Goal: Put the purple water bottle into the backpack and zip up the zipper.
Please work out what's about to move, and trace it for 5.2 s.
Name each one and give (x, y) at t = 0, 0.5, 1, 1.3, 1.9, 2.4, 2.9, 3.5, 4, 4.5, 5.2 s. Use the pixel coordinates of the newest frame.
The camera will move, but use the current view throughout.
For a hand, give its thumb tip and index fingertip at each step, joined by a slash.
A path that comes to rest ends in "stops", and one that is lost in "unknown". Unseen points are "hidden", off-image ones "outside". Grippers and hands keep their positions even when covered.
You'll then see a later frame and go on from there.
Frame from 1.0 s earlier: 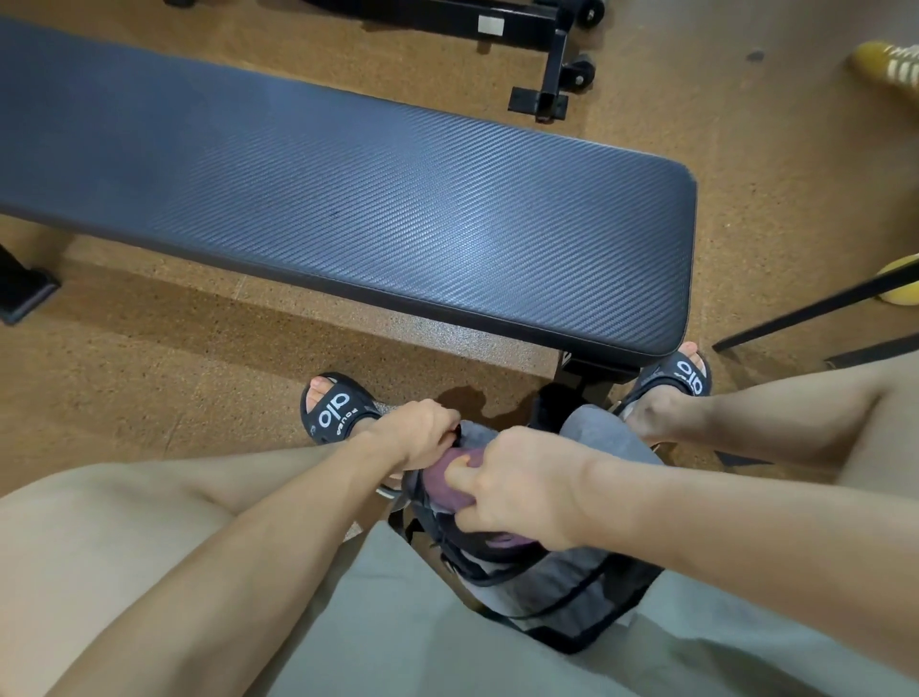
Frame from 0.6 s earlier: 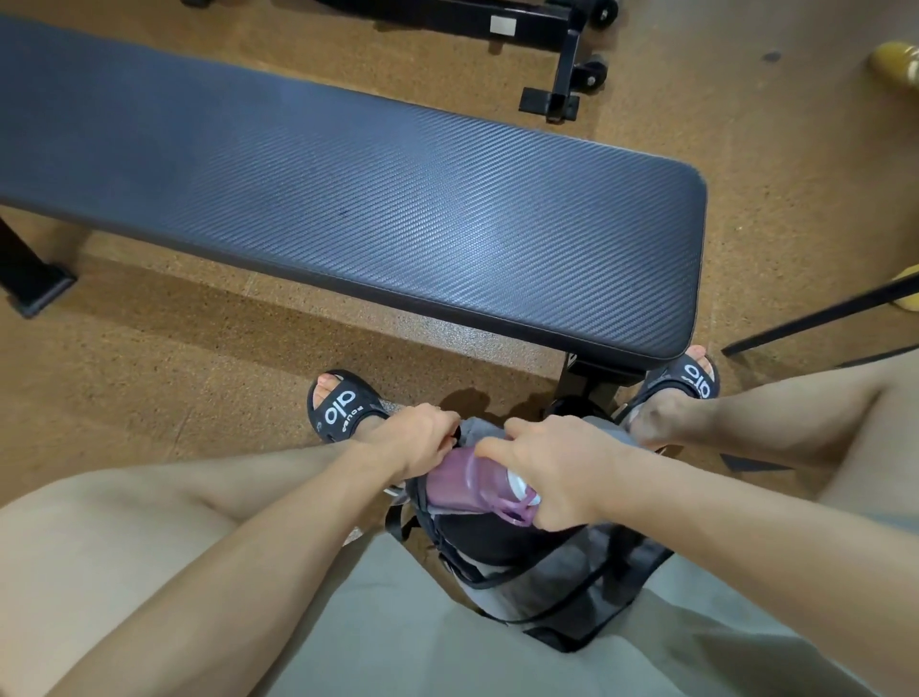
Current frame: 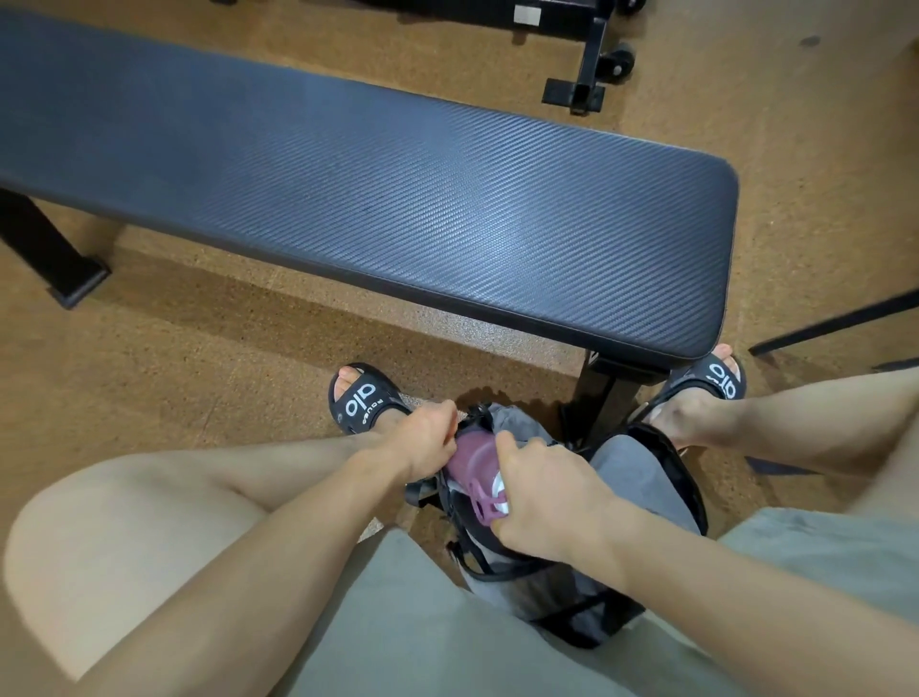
purple water bottle: (480, 470) (465, 457) (482, 451) (492, 445) (475, 440) (479, 435) (486, 489) stops
gray and black backpack: (560, 560) (560, 553) (566, 544) (563, 539) (573, 531) (565, 529) (565, 525) (593, 544) (580, 543) (588, 553) (602, 540)
left hand: (448, 434)/(448, 428) (429, 451)/(432, 446) (459, 443)/(454, 447) (456, 443)/(451, 445) (445, 453)/(448, 458) (433, 453)/(437, 461) (434, 443)/(430, 425) (590, 460)/(590, 458) (562, 455)/(567, 447) (585, 465)/(578, 449) (735, 490)/(691, 491)
right hand: (493, 503)/(503, 443) (484, 492)/(504, 449) (492, 488)/(513, 441) (495, 450)/(518, 456) (494, 452)/(504, 434) (486, 458)/(488, 425) (607, 435)/(648, 456) (696, 480)/(684, 471) (669, 525)/(668, 536) (692, 523)/(710, 534) (742, 508)/(740, 512)

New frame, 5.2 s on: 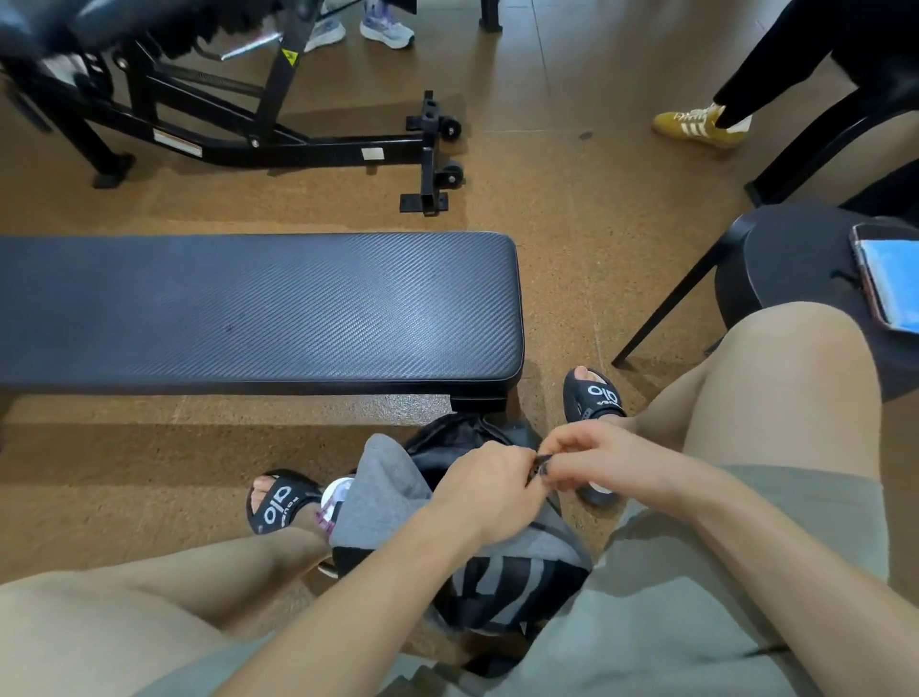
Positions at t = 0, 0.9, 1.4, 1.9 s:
gray and black backpack: (457, 543) (467, 523) (454, 539) (457, 530)
left hand: (548, 468)/(526, 482) (375, 417)/(371, 446) (368, 430)/(368, 458) (379, 450)/(374, 463)
right hand: (541, 477)/(545, 482) (558, 473)/(545, 452) (413, 445)/(421, 449) (421, 435)/(430, 442)

